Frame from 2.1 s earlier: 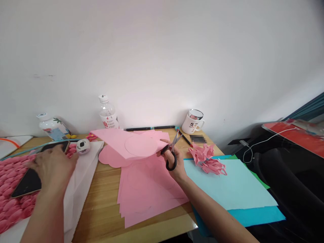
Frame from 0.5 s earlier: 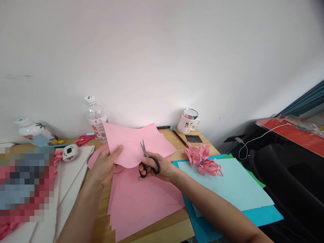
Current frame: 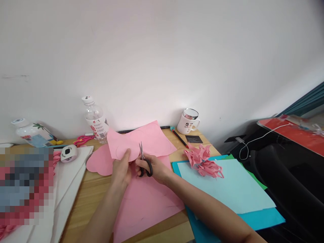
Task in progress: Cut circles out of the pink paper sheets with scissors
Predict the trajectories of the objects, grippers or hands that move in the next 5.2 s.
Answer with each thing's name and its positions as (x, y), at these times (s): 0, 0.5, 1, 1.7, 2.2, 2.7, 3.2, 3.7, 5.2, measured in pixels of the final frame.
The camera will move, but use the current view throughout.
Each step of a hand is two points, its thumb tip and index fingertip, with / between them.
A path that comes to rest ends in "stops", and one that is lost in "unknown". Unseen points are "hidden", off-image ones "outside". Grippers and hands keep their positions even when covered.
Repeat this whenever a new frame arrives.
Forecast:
pink paper sheet with traced circles: (142, 141) (132, 134) (131, 143) (137, 136) (142, 143) (142, 144) (142, 146) (145, 145) (147, 144)
left hand: (135, 147)/(133, 154) (130, 139)/(128, 134) (125, 146)/(122, 140) (134, 151)/(126, 142) (134, 152)/(126, 143) (134, 152)/(127, 145) (132, 152)/(127, 144) (137, 155)/(134, 157) (136, 156)/(132, 158)
right hand: (135, 161)/(139, 165) (137, 172)/(137, 170) (132, 167)/(134, 173) (137, 169)/(140, 167) (137, 170)/(142, 169) (136, 168)/(141, 170) (137, 169)/(142, 171) (136, 166)/(143, 170) (136, 168)/(142, 168)

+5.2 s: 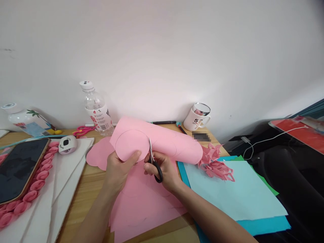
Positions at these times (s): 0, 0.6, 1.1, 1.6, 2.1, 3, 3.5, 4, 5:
pink paper sheet with traced circles: (153, 140) (153, 140) (155, 140) (163, 134) (161, 136) (161, 138) (161, 133) stops
left hand: (141, 152)/(135, 154) (139, 150)/(134, 151) (143, 153)/(137, 167) (144, 155)/(136, 167) (142, 155)/(135, 165) (140, 153)/(133, 165) (144, 154)/(138, 165) (144, 154)/(141, 163) (143, 155)/(137, 164)
right hand: (141, 167)/(147, 166) (142, 166)/(149, 170) (141, 168)/(144, 165) (143, 166)/(144, 166) (142, 166)/(146, 163) (141, 167)/(148, 169) (140, 175)/(145, 164) (141, 173)/(145, 165) (140, 170)/(147, 167)

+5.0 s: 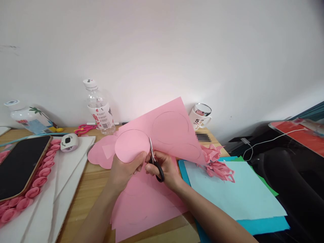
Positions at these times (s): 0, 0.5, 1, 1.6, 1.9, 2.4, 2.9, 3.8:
pink paper sheet with traced circles: (162, 133) (162, 134) (162, 138) (163, 139) (163, 139) (162, 138) (162, 139) (165, 145)
left hand: (145, 153)/(139, 162) (143, 155)/(137, 166) (145, 152)/(140, 166) (145, 153)/(142, 165) (145, 153)/(141, 166) (144, 154)/(140, 167) (142, 153)/(138, 168) (146, 155)/(137, 171)

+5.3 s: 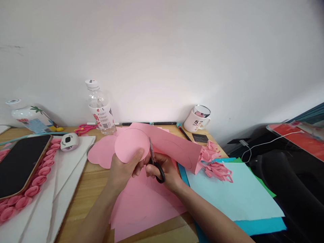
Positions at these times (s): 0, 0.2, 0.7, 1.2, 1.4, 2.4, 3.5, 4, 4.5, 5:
left hand: (142, 150)/(137, 166) (144, 153)/(135, 168) (144, 154)/(134, 168) (143, 154)/(133, 170) (144, 154)/(133, 169) (145, 156)/(139, 159) (146, 156)/(138, 163) (144, 155)/(132, 167) (143, 153)/(137, 170) (145, 155)/(135, 172)
right hand: (142, 168)/(146, 167) (143, 167)/(148, 165) (143, 168)/(144, 163) (144, 167)/(144, 161) (145, 167)/(144, 162) (144, 171)/(149, 164) (145, 167)/(147, 165) (144, 166)/(147, 166) (143, 166)/(147, 167) (144, 166)/(148, 163)

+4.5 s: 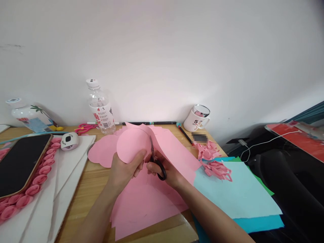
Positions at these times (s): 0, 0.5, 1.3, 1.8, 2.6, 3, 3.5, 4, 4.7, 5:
black-handled scissors: (155, 159) (155, 159) (156, 158) (153, 162) (156, 160) (157, 157) (162, 152) (154, 162) (158, 157) (157, 157)
pink paper sheet with traced circles: (166, 148) (166, 149) (167, 150) (165, 148) (166, 147) (171, 145) (168, 141) stops
pink paper circle: hidden hidden hidden hidden hidden hidden (137, 148) (129, 143) (137, 145) (137, 146)
left hand: (144, 152)/(137, 169) (145, 153)/(135, 171) (144, 153)/(132, 166) (134, 144)/(129, 161) (142, 150)/(134, 144) (144, 151)/(138, 150) (146, 151)/(142, 152) (141, 148)/(141, 154) (145, 153)/(134, 171) (145, 153)/(134, 170)
right hand: (143, 165)/(147, 165) (145, 164)/(148, 162) (146, 163)/(149, 165) (144, 176)/(146, 164) (147, 173)/(150, 164) (147, 166)/(152, 163) (154, 151)/(155, 154) (150, 176)/(146, 165) (150, 172)/(152, 161) (150, 172)/(152, 161)

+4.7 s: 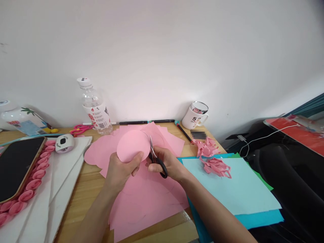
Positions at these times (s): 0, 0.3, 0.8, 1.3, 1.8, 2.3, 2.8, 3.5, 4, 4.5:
left hand: (141, 154)/(130, 172) (142, 154)/(131, 171) (141, 154)/(131, 173) (142, 154)/(132, 172) (142, 154)/(132, 172) (142, 154)/(131, 171) (141, 153)/(134, 169) (143, 153)/(132, 166) stops
right hand: (146, 173)/(149, 161) (146, 174)/(149, 162) (146, 169)/(152, 163) (146, 168)/(150, 162) (146, 166)/(151, 163) (146, 165)/(149, 164) (144, 164)/(150, 165) (144, 169)/(149, 164) (143, 166)/(147, 164) (143, 165)/(148, 165)

